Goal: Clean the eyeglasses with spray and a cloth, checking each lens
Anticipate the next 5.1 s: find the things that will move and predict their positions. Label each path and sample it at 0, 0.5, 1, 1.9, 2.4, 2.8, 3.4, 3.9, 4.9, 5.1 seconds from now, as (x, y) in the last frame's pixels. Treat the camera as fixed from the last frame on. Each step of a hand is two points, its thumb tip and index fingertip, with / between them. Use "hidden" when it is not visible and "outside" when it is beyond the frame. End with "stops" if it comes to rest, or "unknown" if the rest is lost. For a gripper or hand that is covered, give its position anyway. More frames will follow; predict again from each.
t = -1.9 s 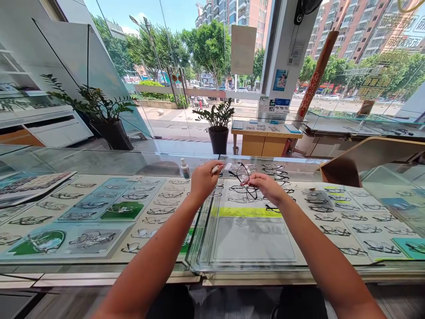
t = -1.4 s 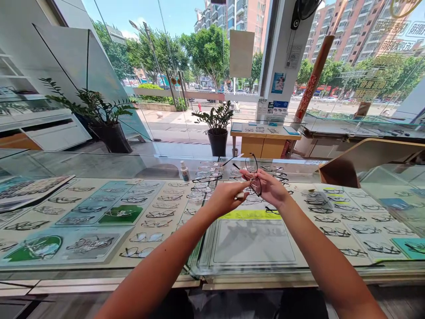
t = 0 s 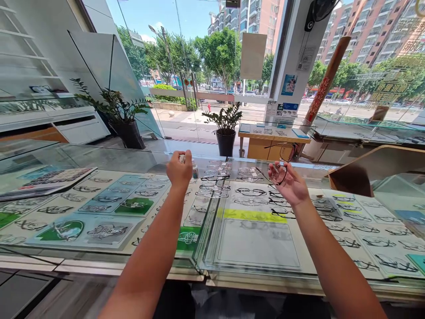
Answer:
black-rimmed eyeglasses: (282, 164) (282, 163) (278, 168) (255, 182) (262, 176) (267, 174) (266, 173) (268, 173) (264, 174) (261, 175)
small spray bottle: (195, 171) (192, 167) (217, 167) (233, 176) (222, 165) (190, 160) (190, 165) (194, 166) stops
beige cleaning cloth: (181, 159) (199, 169) (220, 182) hidden hidden hidden hidden (174, 161) (244, 193) (249, 197)
left hand: (189, 150)/(188, 155) (199, 168)/(196, 169) (228, 167)/(223, 167) (239, 172)/(236, 183) (230, 167)/(226, 169) (195, 162)/(191, 162) (196, 167)/(191, 168) (182, 162)/(176, 159) (249, 175)/(242, 177) (251, 179)/(246, 178)
right hand: (287, 163)/(287, 164) (287, 164)/(286, 166) (277, 171)/(277, 172) (256, 180)/(255, 184) (266, 173)/(262, 175) (272, 170)/(267, 171) (271, 171)/(267, 172) (272, 169)/(269, 171) (266, 175)/(265, 177) (263, 177)/(262, 177)

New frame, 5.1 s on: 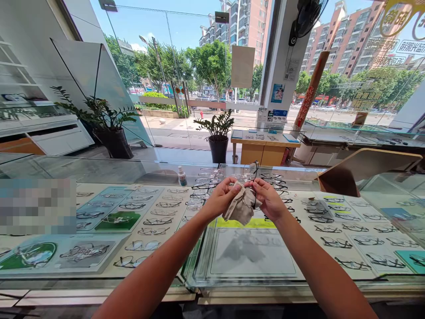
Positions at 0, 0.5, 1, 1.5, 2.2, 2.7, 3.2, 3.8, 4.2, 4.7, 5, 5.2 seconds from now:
black-rimmed eyeglasses: (252, 182) (250, 183) (248, 183) (248, 180) (249, 179) (248, 181) (248, 180) (249, 187) (246, 190) (242, 195) stops
beige cleaning cloth: (240, 205) (242, 206) (240, 206) (242, 205) (244, 201) (243, 203) (242, 202) (232, 196) (232, 197) (229, 194) stops
left hand: (242, 186)/(237, 186) (245, 188)/(243, 191) (247, 190)/(248, 198) (251, 196)/(249, 188) (253, 198)/(252, 186) (246, 188)/(245, 200) (251, 194)/(250, 193) (234, 177)/(231, 190) (237, 180)/(230, 191) (233, 176)/(231, 187) (239, 185)/(237, 183) (241, 187)/(238, 184)
right hand: (253, 184)/(253, 184) (250, 186)/(250, 186) (248, 187)/(248, 188) (250, 187)/(251, 188) (251, 185)/(251, 188) (249, 186)/(249, 190) (248, 185)/(247, 188) (252, 183)/(251, 188) (246, 188)/(246, 193) (242, 193)/(242, 199) (245, 190)/(244, 196) (245, 191)/(245, 197)

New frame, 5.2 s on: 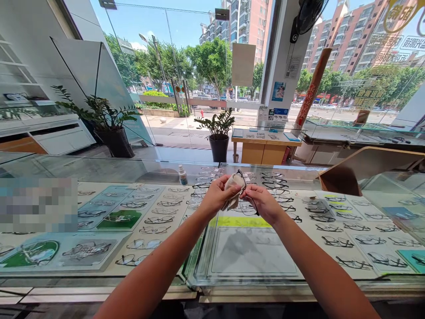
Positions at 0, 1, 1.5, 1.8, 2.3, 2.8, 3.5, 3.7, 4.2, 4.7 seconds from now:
left hand: (242, 186)/(239, 183) (240, 190)/(236, 187) (242, 191)/(239, 188) (238, 186)/(236, 183) (243, 191)/(237, 188) (236, 182)/(235, 190) (237, 183)/(235, 191) (243, 194)/(239, 186) (227, 172)/(232, 184) (221, 167)/(232, 168)
right hand: (246, 190)/(245, 196) (243, 192)/(240, 188) (251, 185)/(253, 186) (244, 191)/(244, 195) (242, 194)/(240, 201) (244, 194)/(243, 201) (244, 196)/(243, 201) (245, 196)/(242, 199) (246, 194)/(244, 200) (248, 187)/(248, 193)

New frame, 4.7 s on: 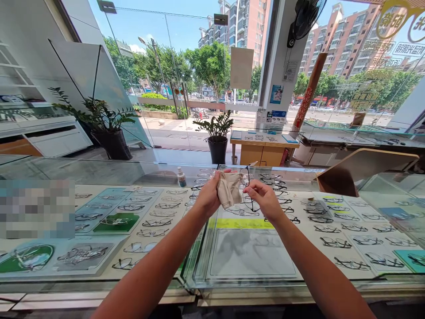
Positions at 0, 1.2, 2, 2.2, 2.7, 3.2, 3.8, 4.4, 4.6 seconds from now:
black-rimmed eyeglasses: (248, 190) (257, 154) (262, 142) (249, 134) stops
beige cleaning cloth: (229, 189) (213, 158) (220, 149) (202, 145) stops
left hand: (220, 169)/(231, 170) (229, 152)/(220, 162) (249, 155)/(234, 125) (237, 144)/(212, 118) (236, 144)/(213, 117) (236, 144)/(213, 117) (237, 143)/(215, 118) (238, 144)/(215, 120) (239, 144)/(214, 122)
right hand: (247, 188)/(246, 195) (262, 156)/(261, 167) (273, 149)/(274, 141) (266, 154)/(285, 124) (266, 151)/(282, 125) (265, 151)/(282, 126) (266, 151)/(283, 125) (266, 151)/(279, 126) (265, 151)/(277, 128)

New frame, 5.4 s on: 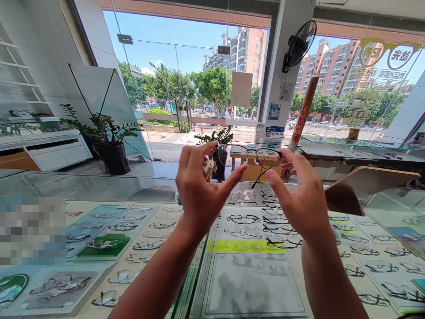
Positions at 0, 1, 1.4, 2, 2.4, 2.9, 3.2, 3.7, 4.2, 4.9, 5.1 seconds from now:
right hand: (269, 173)/(277, 151) (274, 170)/(288, 148) (271, 171)/(284, 149) (267, 171)/(276, 152) (267, 172)/(274, 153) (267, 172)/(278, 151) (268, 171)/(284, 147) (268, 172)/(287, 142) (268, 168)/(279, 146) (266, 168)/(274, 152) (266, 169)/(273, 153)

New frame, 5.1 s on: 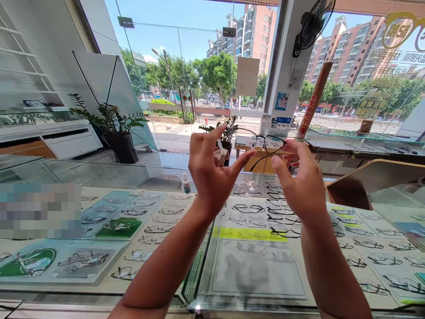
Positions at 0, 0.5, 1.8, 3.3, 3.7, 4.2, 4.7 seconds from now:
beige cleaning cloth: (220, 156) (221, 152) (217, 157) (222, 157) (223, 154) (219, 154) (240, 187)
left hand: (255, 153)/(228, 127) (251, 149)/(229, 127) (245, 151)/(219, 124) (256, 155)/(229, 127) (256, 155)/(229, 122) (250, 149)/(226, 126) (254, 147)/(257, 161)
right hand: (275, 158)/(283, 141) (277, 155)/(291, 134) (292, 149)/(293, 129) (305, 141)/(297, 138) (301, 141)/(295, 139) (303, 140)/(293, 142) (264, 159)/(264, 157)

